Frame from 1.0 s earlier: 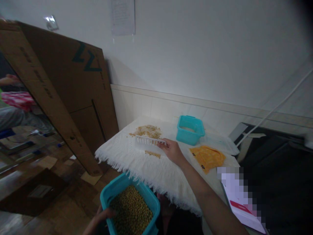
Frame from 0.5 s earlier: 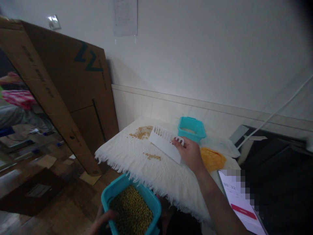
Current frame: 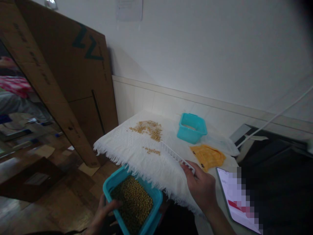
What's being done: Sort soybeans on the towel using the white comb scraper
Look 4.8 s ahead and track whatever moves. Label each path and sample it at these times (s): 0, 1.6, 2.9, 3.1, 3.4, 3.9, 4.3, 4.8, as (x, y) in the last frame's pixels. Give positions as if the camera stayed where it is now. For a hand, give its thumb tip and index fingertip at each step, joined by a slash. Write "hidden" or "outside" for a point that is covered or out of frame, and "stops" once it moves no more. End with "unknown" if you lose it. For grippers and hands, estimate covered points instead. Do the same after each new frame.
white comb scraper: (176, 161) (169, 168) (170, 163) (168, 161) (165, 163) (164, 166) (161, 168) (154, 175)
teal tub of soybeans: (133, 200) (132, 198) (131, 197) (131, 196) (130, 196) stops
small batch of loose soybeans: (153, 151) (150, 155) (147, 151) (147, 152) (145, 154) (144, 156) (144, 155) (146, 150)
left hand: (121, 196)/(116, 190) (119, 194)/(116, 186) (118, 192)/(114, 185) (118, 192)/(114, 186) (117, 189)/(113, 184) stops
right hand: (183, 164)/(179, 162) (177, 171)/(172, 170) (177, 167)/(175, 166) (174, 165)/(172, 164) (172, 166)/(170, 165) (171, 170)/(169, 169) (170, 172)/(166, 172) (165, 178)/(162, 177)

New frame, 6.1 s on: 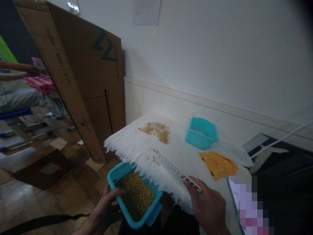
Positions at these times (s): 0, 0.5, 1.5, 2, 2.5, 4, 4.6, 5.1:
white comb scraper: (177, 174) (163, 176) (166, 165) (172, 160) (170, 160) (158, 164) (179, 148) (178, 149)
teal tub of soybeans: (136, 194) (136, 194) (134, 192) (134, 191) (133, 191) (131, 188) (132, 189) hidden
small batch of loose soybeans: (155, 157) (155, 154) (152, 156) (154, 150) (153, 151) hidden hidden hidden
right hand: (187, 181)/(182, 179) (175, 186)/(168, 184) (176, 172)/(171, 170) (180, 166)/(176, 164) (178, 164)/(175, 163) (167, 167)/(162, 167) (186, 152)/(184, 152) (184, 156)/(183, 156)

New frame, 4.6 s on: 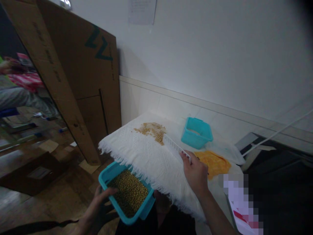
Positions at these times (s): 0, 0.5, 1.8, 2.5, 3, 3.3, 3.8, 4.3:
white comb scraper: (175, 148) (174, 150) (160, 161) (167, 144) (165, 148) (160, 162) (166, 160) (169, 142)
right hand: (182, 152)/(180, 152) (180, 156)/(179, 156) (168, 161)/(165, 161) (175, 146)/(173, 147) (171, 150)/(170, 151) (168, 162)/(164, 163) (174, 162)/(171, 162) (175, 143)/(174, 144)

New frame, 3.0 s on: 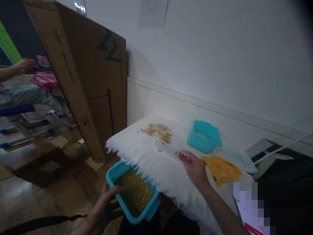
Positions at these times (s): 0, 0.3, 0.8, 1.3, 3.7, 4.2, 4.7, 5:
white comb scraper: (171, 150) (167, 164) (173, 162) (176, 145) (169, 171) (169, 186) (164, 169) (175, 140)
right hand: (178, 152)/(176, 153) (175, 165)/(171, 166) (182, 165)/(178, 164) (182, 146)/(181, 147) (178, 171)/(173, 170) (180, 195)/(172, 189) (177, 173)/(171, 172) (183, 142)/(181, 145)

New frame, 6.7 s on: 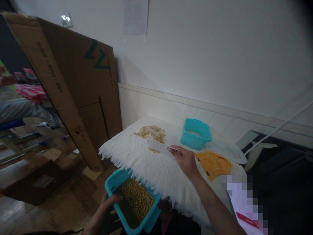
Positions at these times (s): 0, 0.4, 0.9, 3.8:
white comb scraper: (162, 147) (161, 148) (160, 151) (165, 170)
right hand: (169, 148)/(167, 149) (169, 149)/(167, 149) (167, 151)/(164, 152) (172, 174)/(170, 174)

